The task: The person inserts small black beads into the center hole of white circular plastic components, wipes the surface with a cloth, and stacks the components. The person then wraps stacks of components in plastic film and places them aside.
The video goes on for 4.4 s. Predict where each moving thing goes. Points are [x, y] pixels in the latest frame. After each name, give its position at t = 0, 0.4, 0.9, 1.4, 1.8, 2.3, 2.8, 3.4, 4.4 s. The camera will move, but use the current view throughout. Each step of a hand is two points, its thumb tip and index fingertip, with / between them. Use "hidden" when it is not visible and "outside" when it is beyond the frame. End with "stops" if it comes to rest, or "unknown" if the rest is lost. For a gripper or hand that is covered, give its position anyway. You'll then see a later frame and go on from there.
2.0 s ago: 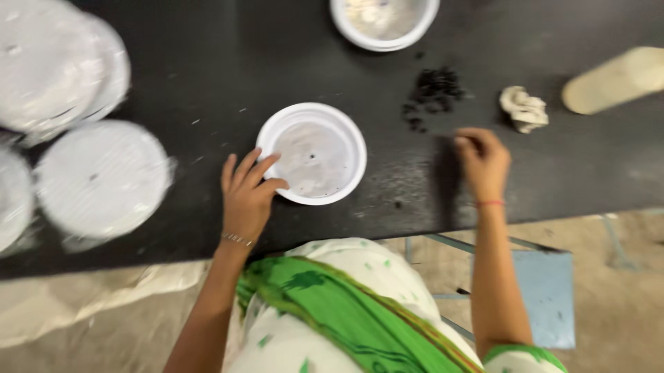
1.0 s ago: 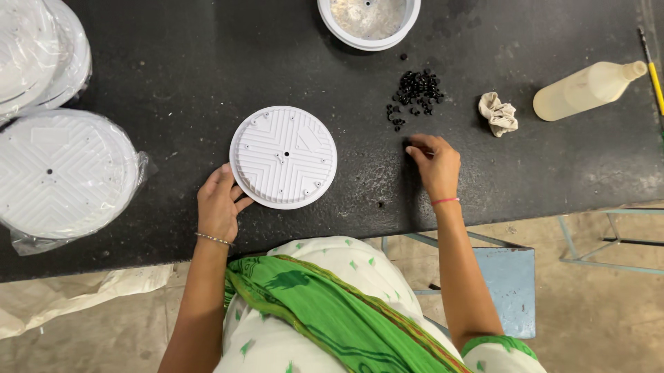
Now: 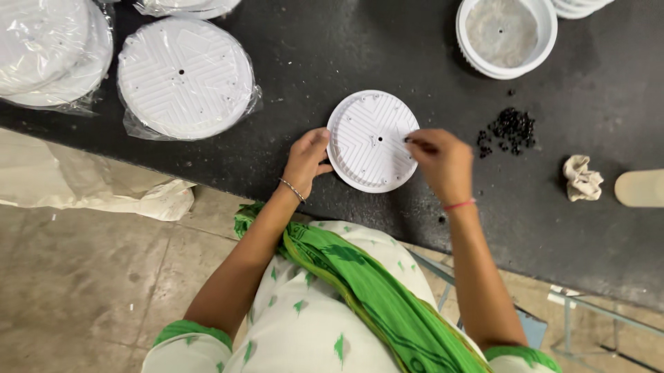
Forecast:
white round plastic lid with metal lining: [375, 141] [372, 139] [374, 139] [373, 138] [372, 134] [391, 129] [428, 145] [503, 34] [506, 16]
small black bead: [407, 140] [383, 136] [384, 135] [381, 136] [378, 135] [398, 140] [419, 145] [497, 37] hidden
left hand: [326, 133]/[333, 132] [331, 131]/[340, 132] [331, 131]/[338, 130] [329, 128]/[341, 130] [325, 128]/[335, 130] [358, 146]/[359, 137] [378, 186]/[387, 180] [360, 147]/[362, 120] [269, 139]/[267, 124]
right hand: [411, 146]/[413, 135] [388, 140]/[386, 131] [391, 139]/[392, 125] [388, 139]/[384, 80] [382, 140]/[381, 80] [469, 130]/[453, 130] [474, 156]/[463, 152] [528, 73]/[524, 78] [528, 47]/[527, 59]

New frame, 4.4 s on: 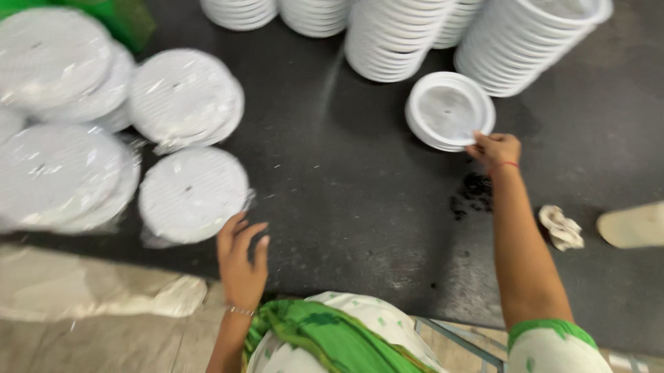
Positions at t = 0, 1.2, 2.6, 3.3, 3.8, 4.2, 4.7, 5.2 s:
white round plastic lid with metal lining: [193, 193] [271, 187] [300, 215] [316, 206] [331, 204] [330, 219] [336, 224] [354, 212]
white round plastic lid with metal lining: hidden hidden [320, 205] [342, 195] [359, 200] hidden hidden hidden
clear plastic bag: [195, 199] [270, 192] [306, 216] [323, 203] [348, 199] [340, 220] [364, 221] [389, 216]
left hand: [265, 237]/[262, 225] [236, 191]/[229, 182] [296, 196]/[287, 180] [315, 205]/[310, 195] [324, 199]/[326, 170] [364, 211]/[367, 201] [350, 142]/[352, 147] [424, 169]/[427, 155]
right hand: [475, 128]/[479, 136] [315, 190]/[323, 166] [336, 189]/[335, 189] [360, 173]/[366, 156] [388, 203]/[387, 203] [373, 246]/[371, 246] [423, 244]/[416, 238] [406, 201]/[403, 189]

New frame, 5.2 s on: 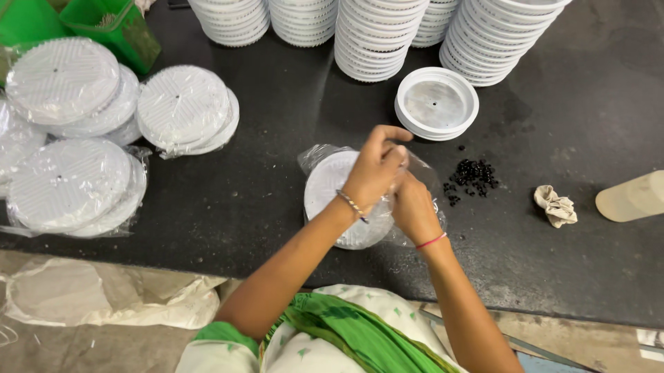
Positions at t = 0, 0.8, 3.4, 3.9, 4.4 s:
white round plastic lid with metal lining: [347, 199] [357, 211] [357, 171] stops
clear plastic bag: [373, 195] [376, 208] hidden hidden hidden
small black bead: hidden hidden hidden [436, 189] [451, 200]
left hand: [404, 150]/[406, 137] [311, 174]/[314, 173] unknown
right hand: [395, 186]/[392, 175] [381, 213]/[396, 189] [424, 198]/[432, 192] [442, 193]/[442, 189] [458, 198]/[462, 195]

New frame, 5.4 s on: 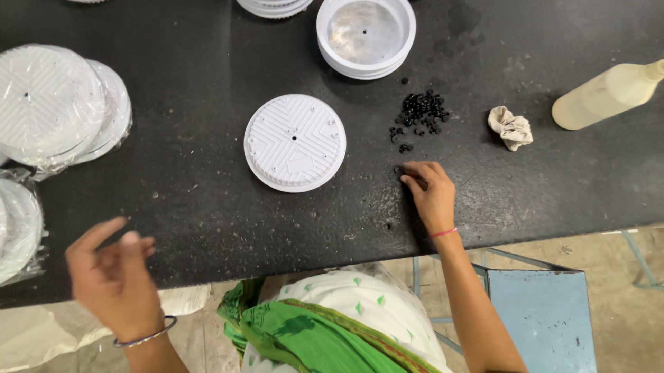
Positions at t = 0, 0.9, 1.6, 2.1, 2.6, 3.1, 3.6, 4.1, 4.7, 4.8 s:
white round plastic lid with metal lining: [295, 141] [295, 141] [295, 141] [307, 138] [315, 140] [302, 140] [368, 177] [222, 193] [209, 181] [211, 182]
small black bead: [399, 171] [340, 131] [324, 131] [328, 134] [319, 136] [311, 137] [373, 178] [223, 191] [211, 182] [213, 183]
left hand: [134, 231]/[120, 225] [219, 214]/[221, 202] [182, 206]/[184, 198] [193, 180]/[196, 172] [193, 173]/[194, 164] [283, 145]/[253, 124] [234, 200]/[246, 197] [172, 227]/[192, 197] [162, 230]/[175, 198] [165, 232]/[179, 200]
right hand: [404, 176]/[407, 164] [328, 139]/[329, 128] [302, 136]/[301, 125] [303, 133]/[294, 80] [310, 139]/[294, 91] [358, 138]/[359, 132] [413, 167]/[398, 165] [255, 248]/[231, 235] [335, 183]/[337, 174] [341, 173]/[346, 167]

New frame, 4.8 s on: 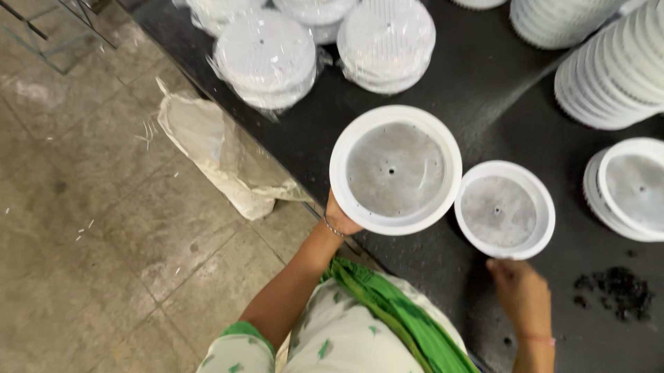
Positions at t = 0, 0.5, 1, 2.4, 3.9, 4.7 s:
white round plastic lid with metal lining: [394, 170] [383, 179] [399, 190] [453, 243] [453, 243] [470, 255]
white round plastic lid with metal lining: [504, 209] [498, 162] stops
small black bead: [391, 171] [382, 180] [397, 189] [453, 244] [453, 244] hidden
left hand: [341, 171]/[371, 162] [339, 175]/[365, 165] [358, 182]/[383, 176] [414, 201]/[422, 201] [391, 233]/[398, 233] [504, 277]/[506, 251]
right hand: [491, 264]/[496, 262] [456, 243]/[465, 229] [459, 237]/[442, 231] outside outside outside

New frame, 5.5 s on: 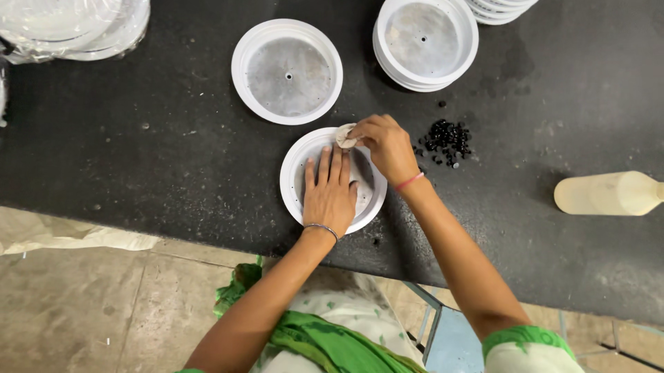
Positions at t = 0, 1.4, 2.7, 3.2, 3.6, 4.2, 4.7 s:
white round plastic lid with metal lining: [333, 181] [338, 181] [340, 179] [334, 182] [333, 183] [341, 198] [341, 198]
crumpled off-white cloth: [348, 136] [381, 183] [289, 141] [316, 143] [361, 213] [419, 238] [539, 204]
left hand: [357, 186]/[346, 152] [361, 188]/[349, 151] [362, 186]/[352, 170] [353, 180]/[340, 153] [352, 173]/[341, 147] [220, 162]/[214, 136] [255, 204]/[167, 182]
right hand: [368, 142]/[359, 137] [395, 199]/[384, 189] [309, 153]/[289, 142] [332, 152]/[317, 144] [370, 225]/[365, 215] [428, 246]/[427, 234] [546, 219]/[546, 206]

